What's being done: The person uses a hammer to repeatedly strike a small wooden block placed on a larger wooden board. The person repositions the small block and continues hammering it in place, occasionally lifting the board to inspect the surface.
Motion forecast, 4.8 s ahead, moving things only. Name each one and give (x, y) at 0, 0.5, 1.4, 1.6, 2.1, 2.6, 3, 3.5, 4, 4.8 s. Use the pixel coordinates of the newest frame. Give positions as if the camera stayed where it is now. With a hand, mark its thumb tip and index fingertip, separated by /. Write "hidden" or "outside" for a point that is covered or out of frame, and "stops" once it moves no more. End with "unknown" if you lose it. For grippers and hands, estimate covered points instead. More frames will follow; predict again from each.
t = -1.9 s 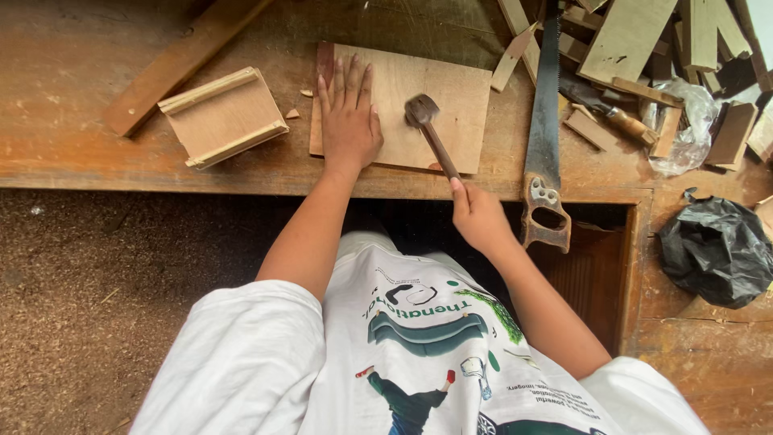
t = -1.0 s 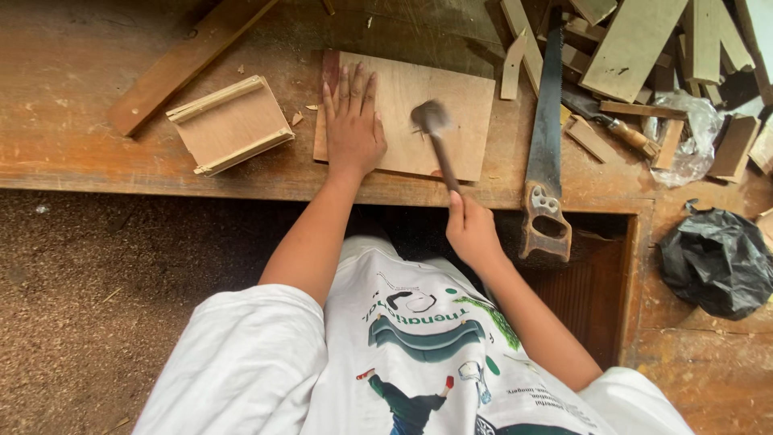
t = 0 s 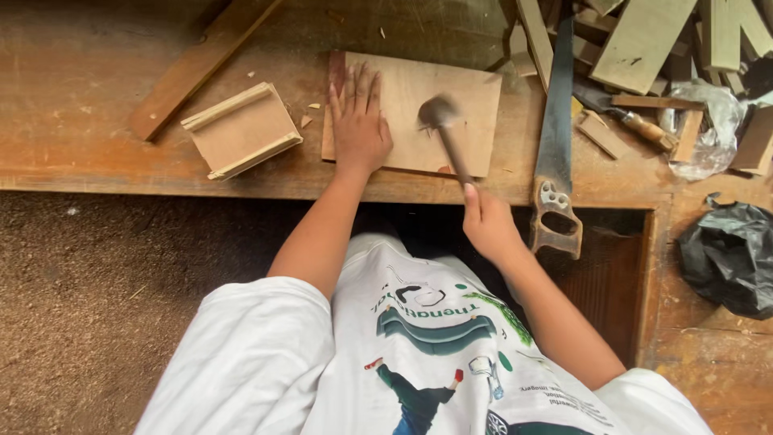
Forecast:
claw hammer with wooden handle: (454, 156) (452, 149) (461, 176) (447, 172) (460, 170) (453, 166) (471, 165) (465, 170) (481, 175) (543, 185)
rectangular plywood board: (412, 115) (412, 115) (412, 115) (412, 115) (412, 115) (412, 115) (412, 115) (412, 115) (415, 120) (416, 90)
left hand: (380, 119)/(372, 74) (379, 119)/(374, 73) (379, 120)/(373, 73) (378, 122)/(373, 76) (377, 120)/(372, 71) (374, 124)/(369, 76) (372, 122)/(367, 72) (377, 122)/(376, 76) (429, 161)/(433, 121) (424, 109)/(422, 94)
right hand: (465, 183)/(467, 203) (466, 189)/(467, 219) (469, 201)/(457, 229) (460, 198)/(463, 220) (469, 198)/(466, 226) (465, 194)/(467, 222) (480, 194)/(470, 223) (476, 198)/(472, 228) (471, 198)/(471, 227) (537, 199)/(515, 226)

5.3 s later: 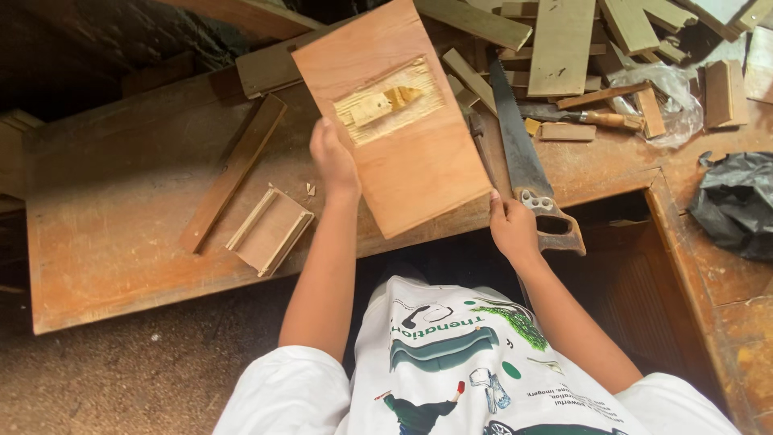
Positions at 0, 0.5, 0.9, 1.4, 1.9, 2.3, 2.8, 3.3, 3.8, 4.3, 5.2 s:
claw hammer with wooden handle: (487, 167) (490, 188) (496, 185) (503, 182) stops
rectangular plywood board: (393, 118) (396, 133) (408, 129) (418, 124) (432, 133) (425, 114) (408, 163) (408, 156) (401, 174) stops
left hand: (325, 120)/(342, 114) (351, 130)/(354, 129) (374, 130)/(367, 120) (382, 123)/(377, 111) (391, 126)/(388, 114) (440, 178)/(406, 131) (383, 166)/(387, 162) (394, 169)/(386, 129) (416, 186)/(414, 154) (414, 183)/(404, 152) (421, 177)/(412, 151)
right hand: (495, 194)/(498, 217) (482, 200)/(500, 198) (478, 190)/(488, 184) (496, 145)/(477, 144) (473, 165)/(469, 156) (442, 192)/(443, 172) (445, 211)/(452, 192) (442, 230)/(454, 200) (454, 238)/(464, 201) (538, 184)/(545, 170) (589, 153)/(602, 128)

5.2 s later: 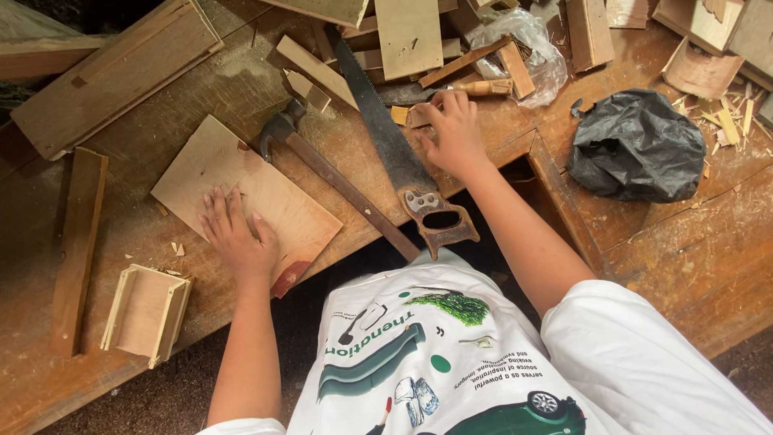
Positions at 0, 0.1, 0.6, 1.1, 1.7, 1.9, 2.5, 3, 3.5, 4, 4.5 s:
claw hammer with wooden handle: (344, 188) (344, 188) (344, 188) (344, 188) (344, 188) (344, 188) (344, 188) (326, 183) (276, 235) (264, 241) (261, 239)
small square wooden block: (400, 115) (400, 115) (400, 115) (411, 113) (302, 191) (259, 205) (234, 212) (230, 214) (226, 210) stops
left hand: (256, 216)/(236, 190) (257, 217)/(236, 190) (259, 218)/(236, 192) (258, 218)/(234, 193) (242, 230)/(225, 206) (240, 233)/(224, 213) (235, 227)/(217, 213) (232, 226)/(214, 213) (226, 225)/(206, 211) stops
right hand: (422, 134)/(423, 106) (414, 135)/(411, 106) (409, 133)/(411, 114) (415, 111)/(417, 106) (304, 185)/(308, 187) (258, 199)/(269, 210) (248, 192)/(255, 185) (323, 193)/(335, 179) (281, 259)/(299, 274) (267, 266)/(290, 277) (262, 261)/(285, 272)

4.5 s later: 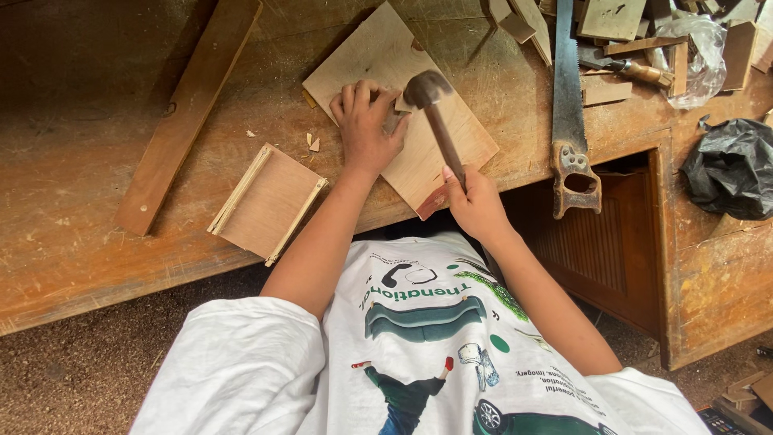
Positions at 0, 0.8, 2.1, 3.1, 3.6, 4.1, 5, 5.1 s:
claw hammer with wooden handle: (448, 147) (451, 150) outside outside outside outside (469, 179) (470, 180)
small square wooden block: (402, 103) (381, 111) (396, 111) stops
left hand: (408, 121)/(398, 96) (394, 122)/(386, 95) (719, 91)/(734, 82) (715, 76)/(726, 73) (772, 57)/(766, 56) (732, 145)/(733, 141) (383, 104)/(382, 103) (396, 113)/(398, 109)
right hand: (446, 169)/(454, 188) (434, 176)/(439, 186) (720, 188)/(691, 207) (732, 164)/(706, 185) (756, 157)/(743, 169) (708, 172)/(704, 174) (463, 181)/(460, 201) (462, 180)/(461, 201)

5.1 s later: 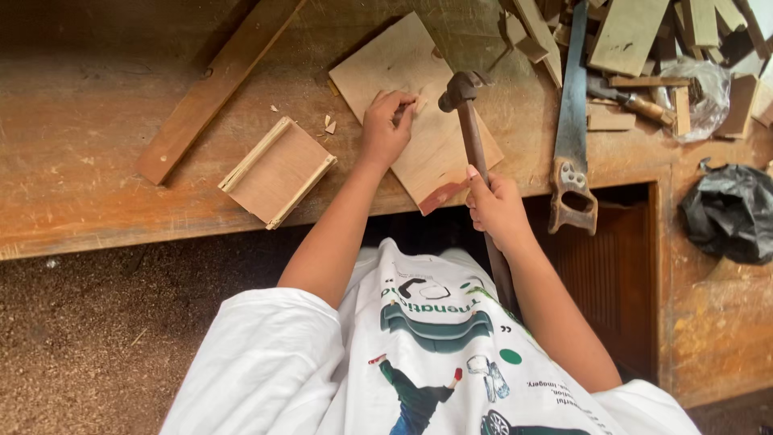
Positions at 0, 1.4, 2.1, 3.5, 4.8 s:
claw hammer with wooden handle: (476, 155) (468, 157) (459, 147) (464, 153) (462, 147)
left hand: (413, 105)/(415, 101) (421, 99)/(420, 99) (416, 105)/(416, 103) (421, 107)/(418, 103) (420, 108)/(411, 71)

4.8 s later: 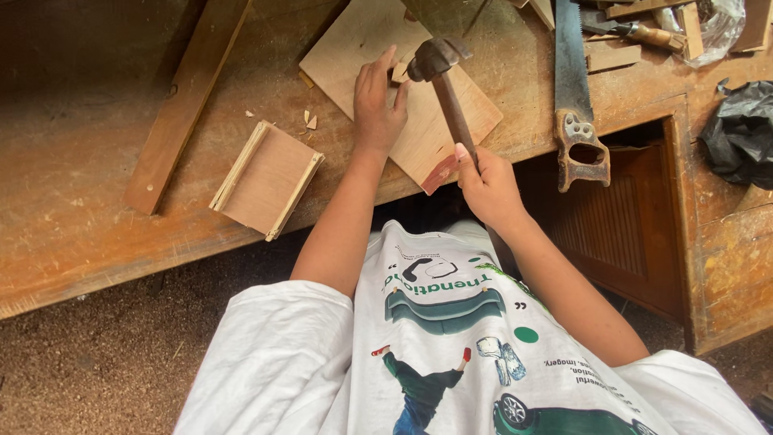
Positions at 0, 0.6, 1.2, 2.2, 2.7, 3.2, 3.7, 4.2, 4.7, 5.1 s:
claw hammer with wooden handle: (458, 123) (446, 118) (450, 121) (472, 125) (482, 122) (483, 129) stops
small metal nail: hidden hidden hidden (403, 73) (401, 82) (398, 92) (383, 59) (394, 65) stops
left hand: (409, 86)/(394, 47) (410, 85)/(389, 45) (409, 85)/(392, 51) (407, 89)/(390, 52) (409, 90)/(395, 65) (403, 99)/(388, 91) (380, 69)/(378, 71) (389, 61)/(390, 62) (396, 66)/(396, 65) (393, 67)/(394, 63)
right hand: (457, 149)/(463, 177) (448, 145)/(459, 168) (451, 138)/(462, 160) (470, 108)/(458, 142) (481, 117)/(472, 150) (481, 134)/(475, 163) (476, 142)/(473, 168) stops

